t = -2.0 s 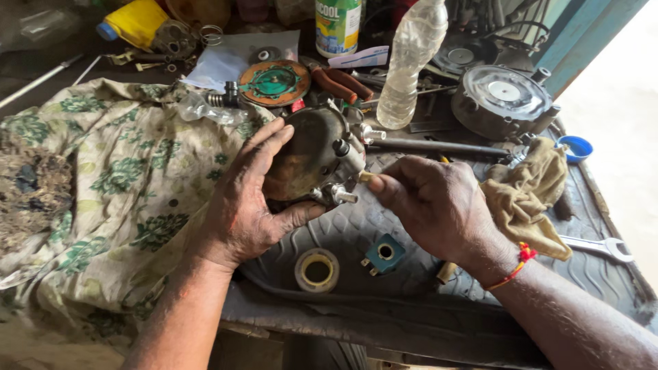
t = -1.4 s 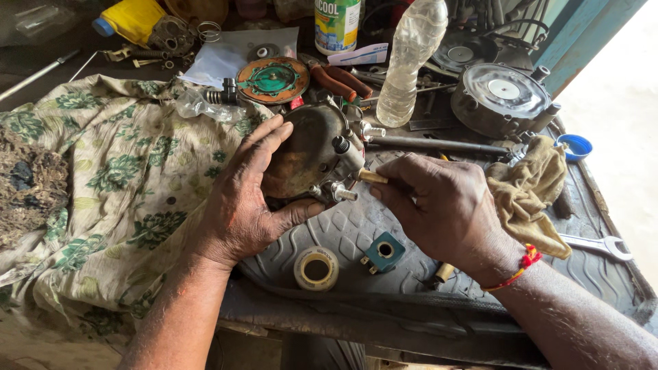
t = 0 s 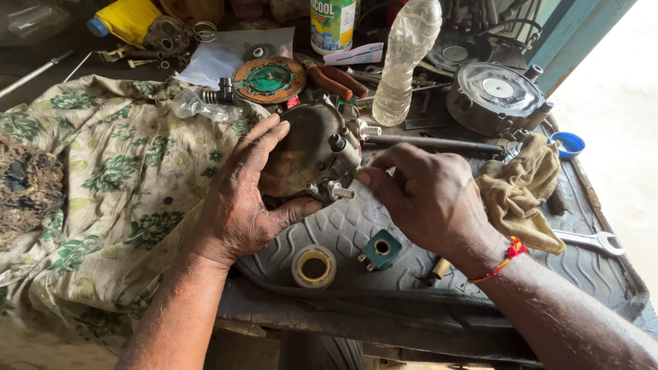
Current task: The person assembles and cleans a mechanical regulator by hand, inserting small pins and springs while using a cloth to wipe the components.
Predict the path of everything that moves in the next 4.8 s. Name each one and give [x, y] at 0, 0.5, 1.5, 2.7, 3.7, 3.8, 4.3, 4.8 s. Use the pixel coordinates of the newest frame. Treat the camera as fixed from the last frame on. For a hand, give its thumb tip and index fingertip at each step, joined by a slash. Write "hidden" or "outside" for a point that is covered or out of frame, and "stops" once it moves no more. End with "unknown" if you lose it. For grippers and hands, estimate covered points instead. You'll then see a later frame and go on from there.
right hand: [364, 177]/[382, 176] [367, 183]/[377, 169] [370, 186]/[373, 169] [367, 187]/[373, 176] [365, 177]/[396, 186] [362, 190]/[386, 175] [364, 185]/[390, 179] [365, 177]/[394, 186]

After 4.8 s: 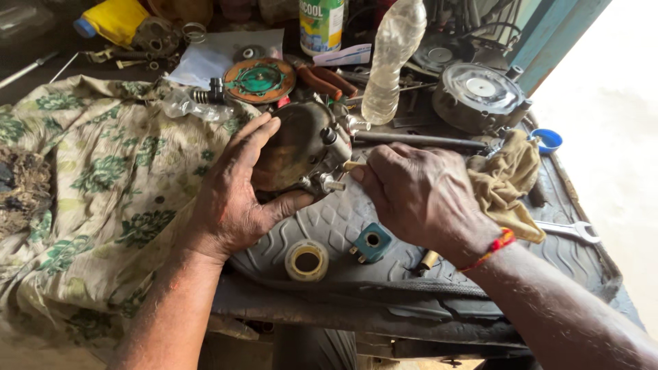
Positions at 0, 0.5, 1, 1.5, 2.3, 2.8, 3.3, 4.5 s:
grey round regulator with white center: [480, 98] [480, 98] [480, 98] [480, 98] [480, 98] [480, 98] [480, 98] [507, 68]
brass hose fitting: [428, 261] [428, 261] [428, 261] [448, 182] [447, 119] [479, 99] [504, 80] [558, 77]
left hand: [312, 202]/[273, 117] [308, 200]/[269, 118] [306, 199]/[268, 123] [302, 197]/[264, 126] [305, 210]/[277, 131] [504, 101]/[495, 68] [477, 88]/[475, 87] [520, 55]/[511, 59]
right hand: [356, 172]/[383, 180] [352, 156]/[367, 170] [456, 252]/[437, 242] [461, 191]/[450, 177] [477, 105]/[469, 105] [510, 102]/[504, 94] [544, 81]/[535, 83] [584, 78]/[582, 72]

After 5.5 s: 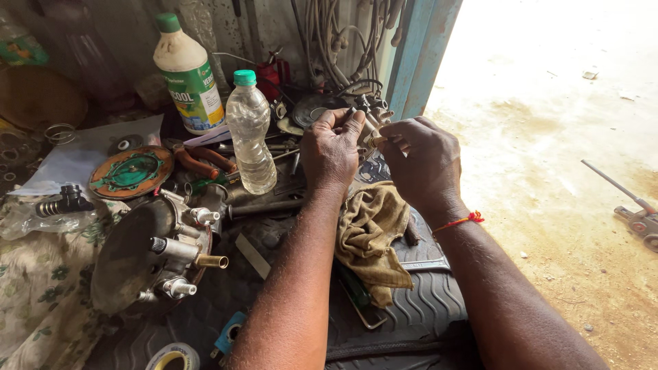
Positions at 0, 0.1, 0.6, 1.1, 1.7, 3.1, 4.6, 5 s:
grey round regulator with white center: [362, 121] [361, 122] [361, 122] [364, 121] [368, 120] [362, 120] [358, 124] [343, 117]
brass hose fitting: [378, 141] [377, 141] [378, 143] [375, 138] [379, 137] [372, 140] [364, 140] [361, 131]
silver open-ended wrench: [425, 265] [425, 265] [425, 265] [425, 265] [425, 265] [425, 265] [386, 131] [381, 142]
left hand: [362, 112]/[354, 115] [362, 112]/[354, 115] [363, 111]/[354, 116] [365, 112]/[353, 115] [370, 115]/[361, 119] [357, 113]/[349, 117] [350, 116]/[343, 119] [334, 109]/[332, 115]
right hand: [382, 140]/[383, 132] [382, 140]/[382, 133] [376, 143]/[384, 139] [373, 136]/[406, 157] [384, 144]/[417, 160] [382, 153]/[398, 176] [393, 116]/[396, 126] [390, 144]/[381, 152]

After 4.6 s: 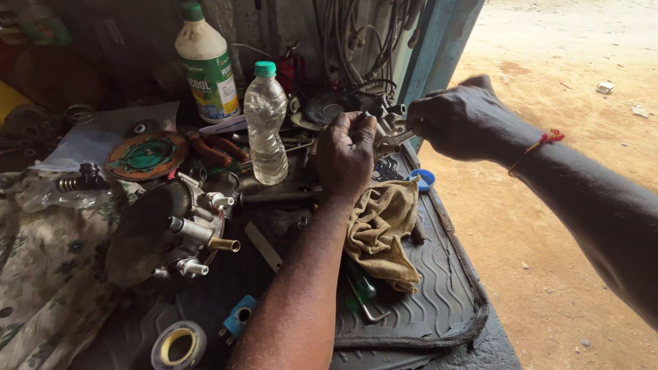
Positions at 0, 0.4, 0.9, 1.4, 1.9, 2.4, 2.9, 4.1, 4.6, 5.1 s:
grey round regulator with white center: [378, 125] [364, 118] [360, 117] [372, 120] [359, 121] [367, 118] [370, 120] [362, 118] [355, 113] [361, 114]
brass hose fitting: [382, 142] [380, 132] [374, 133] [382, 137] [371, 150] [381, 135] [382, 136] [379, 136] [372, 129] [376, 134]
silver open-ended wrench: [407, 135] [401, 144] [403, 132] [402, 130] [387, 196] [396, 124] [394, 129] [394, 139] [375, 169] [389, 127]
left hand: [371, 117]/[363, 119] [356, 109]/[353, 114] [348, 108]/[350, 115] [359, 112]/[354, 115] [345, 107]/[345, 110] [351, 110]/[350, 113] [362, 114]/[354, 115] [352, 110]/[352, 116] [345, 109]/[348, 110] [345, 110]/[349, 115]
right hand: [414, 120]/[415, 130] [408, 148]/[398, 155] [415, 125]/[417, 143] [406, 122]/[409, 130] [381, 163]/[372, 167] [400, 119]/[414, 133] [392, 130]/[406, 133] [387, 134]/[398, 151] [374, 136]/[369, 153] [385, 122]/[395, 135]

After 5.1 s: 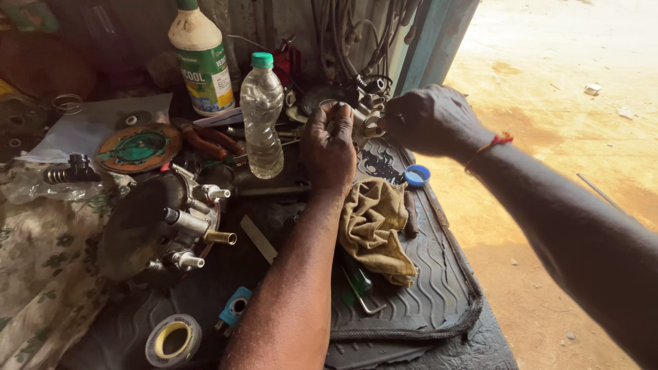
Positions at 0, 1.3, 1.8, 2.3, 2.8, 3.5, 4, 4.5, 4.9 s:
grey round regulator with white center: [359, 110] [360, 113] [347, 107] [351, 112] [360, 114] [363, 120] [370, 117] [373, 116] [363, 143]
brass hose fitting: [373, 131] [373, 131] [362, 123] [364, 129] [374, 134] [382, 142] [400, 157] [396, 167] [393, 174]
silver open-ended wrench: [386, 123] [387, 133] [363, 160] [376, 123] [387, 140] [398, 244] [407, 240] [411, 245] [408, 254]
left hand: [343, 106]/[347, 111] [345, 107]/[348, 112] [332, 104]/[340, 106] [331, 105]/[338, 109] [350, 108]/[350, 114] [369, 112]/[358, 110] [401, 130]/[390, 121] [414, 123]/[400, 115] [228, 114]/[219, 86]
right hand: [382, 119]/[391, 132] [378, 128]/[388, 144] [365, 127]/[357, 144] [375, 113]/[385, 128] [382, 136]/[384, 151] [366, 251]/[379, 248] [363, 249]/[376, 247] [364, 252]/[380, 248] [362, 258]/[378, 256]

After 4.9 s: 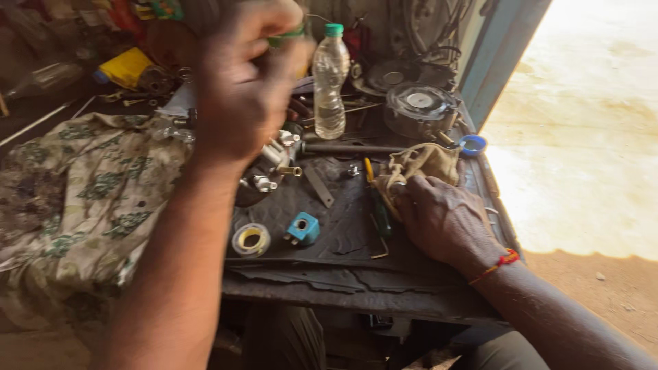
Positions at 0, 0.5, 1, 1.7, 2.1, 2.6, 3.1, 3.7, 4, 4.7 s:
dark round metal regulator: [265, 166] [265, 166] [246, 157] [244, 158] [255, 147] [252, 129] [236, 128] stops
brass hose fitting: [290, 171] [290, 171] [294, 168] [289, 168] [281, 155] [277, 115] [262, 116] [280, 126] stops
silver open-ended wrench: [442, 197] [427, 169] [315, 140] [311, 132] [317, 131] [300, 134] [299, 137] [294, 119] [297, 131] [294, 136]
left hand: [299, 55]/[294, 35] [200, 91]/[215, 98] [239, 123]/[250, 116] [233, 116]/[238, 116] [264, 193]/[245, 111] [261, 148]/[240, 103] [253, 146]/[223, 104] [253, 151]/[229, 111] stops
right hand: [399, 197]/[415, 199] [413, 175]/[418, 172] [325, 152]/[325, 147] [298, 159]/[287, 148] [297, 153]/[292, 145] [297, 144]/[294, 125] [297, 143]/[298, 149] [289, 126]/[291, 124] [295, 130]/[304, 138] [293, 132]/[299, 142]

